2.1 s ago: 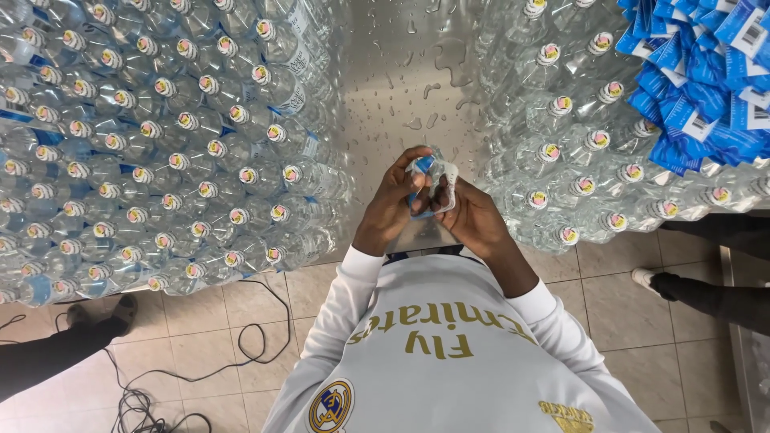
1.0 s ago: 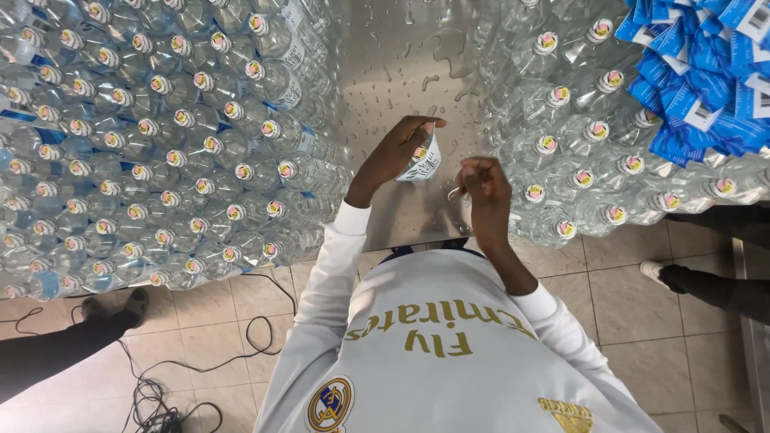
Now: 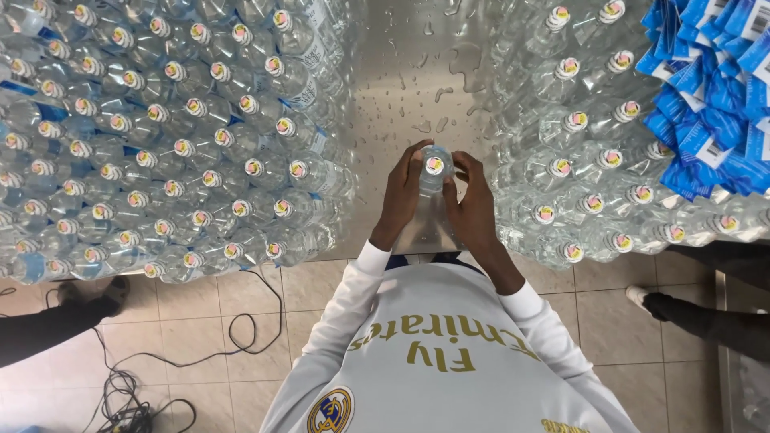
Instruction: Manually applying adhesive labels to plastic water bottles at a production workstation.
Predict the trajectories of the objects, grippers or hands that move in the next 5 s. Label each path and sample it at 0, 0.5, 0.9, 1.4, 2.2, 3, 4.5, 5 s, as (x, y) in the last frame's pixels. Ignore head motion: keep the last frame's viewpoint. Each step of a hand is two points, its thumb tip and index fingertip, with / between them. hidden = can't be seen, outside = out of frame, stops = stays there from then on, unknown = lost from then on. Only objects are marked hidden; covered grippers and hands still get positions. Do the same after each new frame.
clear water bottle: (433, 172) (441, 166) (439, 162) (432, 164) (395, 137) outside outside outside
blue and white bottle label: (433, 179) (433, 182) hidden hidden hidden outside hidden hidden
left hand: (417, 154)/(431, 138) (409, 157)/(428, 141) (406, 163)/(422, 144) (407, 168)/(421, 143) (381, 212)/(376, 177) (361, 255)/(377, 241) (441, 272)/(454, 255) (495, 279)/(502, 260)
right hand: (449, 176)/(458, 155) (450, 183)/(458, 159) (439, 189)/(457, 159) (437, 192)/(459, 161) (397, 165)/(417, 136) (359, 12)/outside (436, 174)/(437, 147) (746, 52)/outside

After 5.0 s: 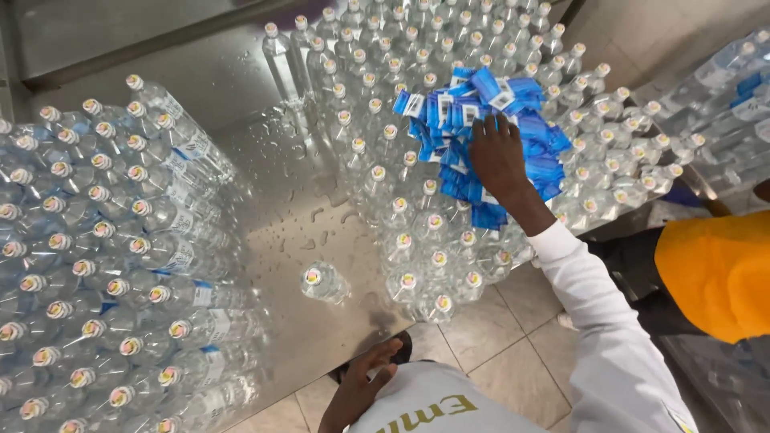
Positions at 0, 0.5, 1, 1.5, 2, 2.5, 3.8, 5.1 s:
blue and white bottle label: hidden (444, 172) (382, 298) (357, 301) (340, 301) (313, 324) (321, 319) (334, 309)
blue and white bottle label: hidden (453, 173) (373, 281) (369, 295) (464, 162) (442, 173) stops
blue and white bottle label: hidden (474, 166) (415, 243) (464, 167) stops
left hand: (395, 364)/(399, 343) (391, 335)/(401, 320) (380, 269)/(381, 267) (350, 287)/(348, 276) (333, 300)/(333, 283) (318, 320)/(294, 289) (326, 315)/(318, 304) (289, 298)/(309, 310)
right hand: (476, 140)/(480, 120) (485, 169)/(495, 162) (436, 236)/(443, 220) (448, 199)/(443, 191) (480, 156)/(499, 139) (308, 286)/(334, 284) (330, 276)/(344, 296) (356, 282)/(355, 286)

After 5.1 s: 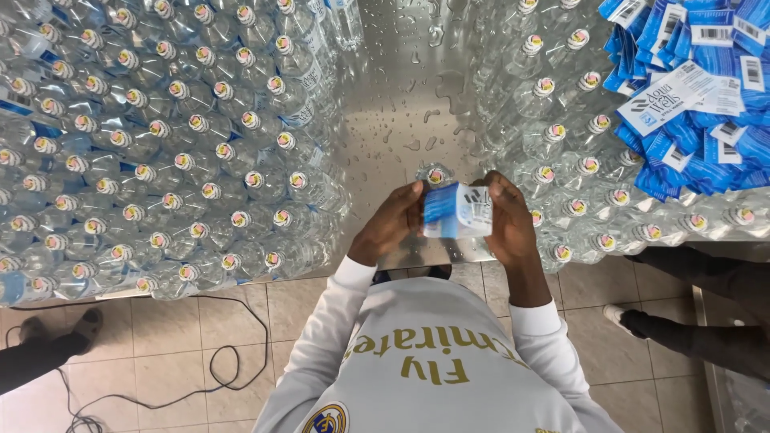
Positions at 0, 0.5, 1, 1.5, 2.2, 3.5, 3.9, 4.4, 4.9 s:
blue and white bottle label: (457, 210) (446, 168) (436, 177) (437, 179) (436, 191) hidden hidden hidden hidden
left hand: (417, 183)/(429, 203) (441, 157)/(429, 165) (425, 176)/(447, 159) (415, 171)/(428, 141) (420, 177)/(420, 161) (420, 186)/(416, 160) (414, 183)/(414, 161) (411, 183)/(417, 161) (410, 196)/(410, 185)
right hand: (493, 192)/(487, 195) (441, 196)/(443, 192) (434, 209)/(438, 204) (439, 185)/(447, 186) (454, 172)/(459, 160) (454, 179)/(449, 158) (455, 181)/(455, 159) (460, 184)/(453, 163) (464, 185)/(453, 167)

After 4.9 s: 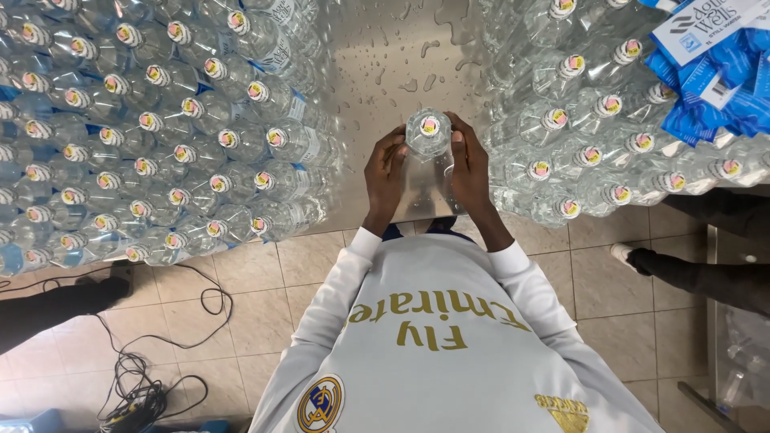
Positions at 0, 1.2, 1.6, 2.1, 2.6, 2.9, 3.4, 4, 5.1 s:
clear water bottle: (428, 136) outside outside hidden hidden hidden hidden hidden hidden
blue and white bottle label: (704, 24) (704, 24) (704, 24) (704, 24) (704, 24) (704, 24) (704, 11) (514, 129) hidden
clear water bottle: hidden hidden hidden hidden (434, 55) (434, 118) (441, 117) stops
left hand: (402, 148)/(402, 136) (361, 213)/(366, 209) (346, 226)/(361, 219) unknown
right hand: (461, 135)/(449, 114) (333, 13)/outside outside unknown

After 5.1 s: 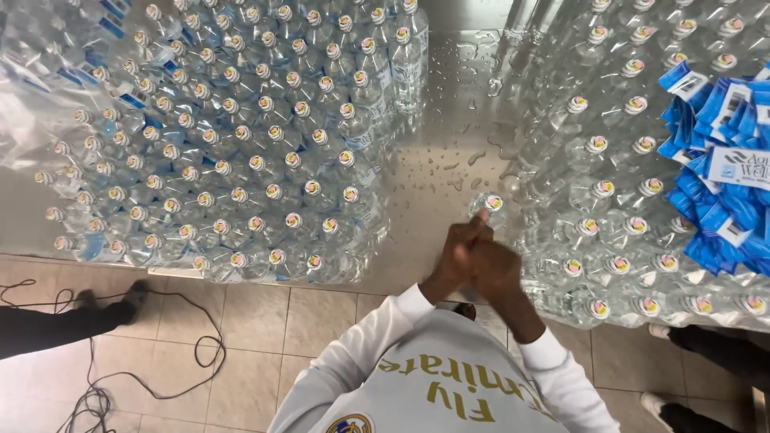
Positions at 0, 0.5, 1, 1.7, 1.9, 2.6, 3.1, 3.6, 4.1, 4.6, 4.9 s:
blue and white bottle label: hidden (482, 249) (449, 241) (445, 233) (460, 234) (472, 242) (458, 235) (462, 225) (465, 229) (465, 233) (463, 237)
clear water bottle: (486, 210) (486, 210) (483, 210) (459, 227) (459, 227) (459, 227) (459, 227) (459, 227) (464, 228) stops
left hand: (472, 232)/(486, 236) (470, 208)/(484, 238) (458, 236)/(445, 226) (455, 228)/(439, 218) (469, 233)/(462, 224) (453, 237)/(465, 225) (438, 218)/(441, 197) (463, 210)/(467, 202) (460, 204)/(469, 198) (456, 211)/(467, 200) (451, 214)/(458, 202)
right hand: (473, 259)/(479, 266) (501, 211)/(504, 245) (475, 228)/(509, 189) (481, 251)/(502, 214) (470, 243)/(487, 216) (490, 238)/(486, 228) (487, 239)/(484, 233) (484, 241)/(485, 231) (466, 236)/(475, 231) (465, 247)/(475, 241) (478, 229)/(480, 217)

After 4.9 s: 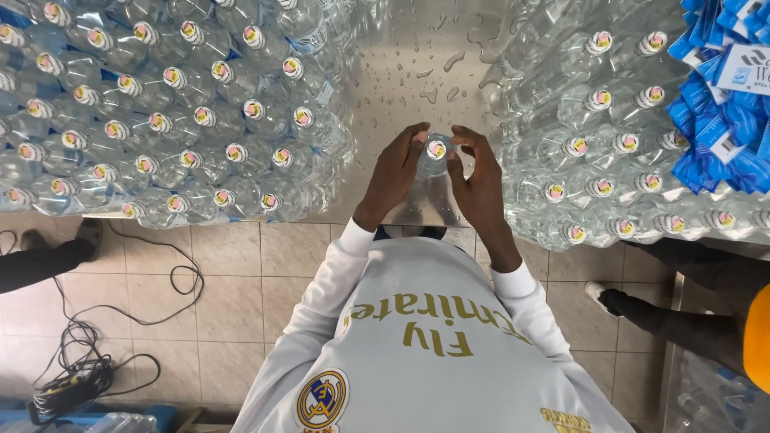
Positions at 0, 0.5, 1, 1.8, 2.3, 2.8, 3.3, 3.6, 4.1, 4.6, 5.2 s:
blue and white bottle label: (434, 161) (435, 159) hidden hidden hidden hidden (391, 89) outside hidden hidden hidden
clear water bottle: (434, 156) (435, 153) (435, 150) (434, 152) (433, 153) (433, 152) (393, 73) outside outside hidden hidden
clear water bottle: hidden hidden hidden hidden hidden hidden hidden hidden (561, 18) (469, 83) (437, 153)
left hand: (421, 135)/(429, 118) (417, 141)/(424, 119) (409, 149)/(419, 122) (408, 155)/(414, 126) (402, 166)/(402, 148) (416, 167)/(411, 163) (384, 177)/(380, 174) (381, 208)/(384, 202) (388, 210)/(395, 211) (400, 207)/(407, 211) (434, 212)/(441, 213)
right hand: (452, 151)/(454, 138) (453, 155)/(455, 132) (459, 147)/(452, 127) (459, 151)/(450, 128) (463, 160)/(461, 132) (409, 170)/(445, 140) (378, 99)/(407, 66) (354, 9)/outside outside (467, 84)/(482, 77) (639, 86)/(652, 75)

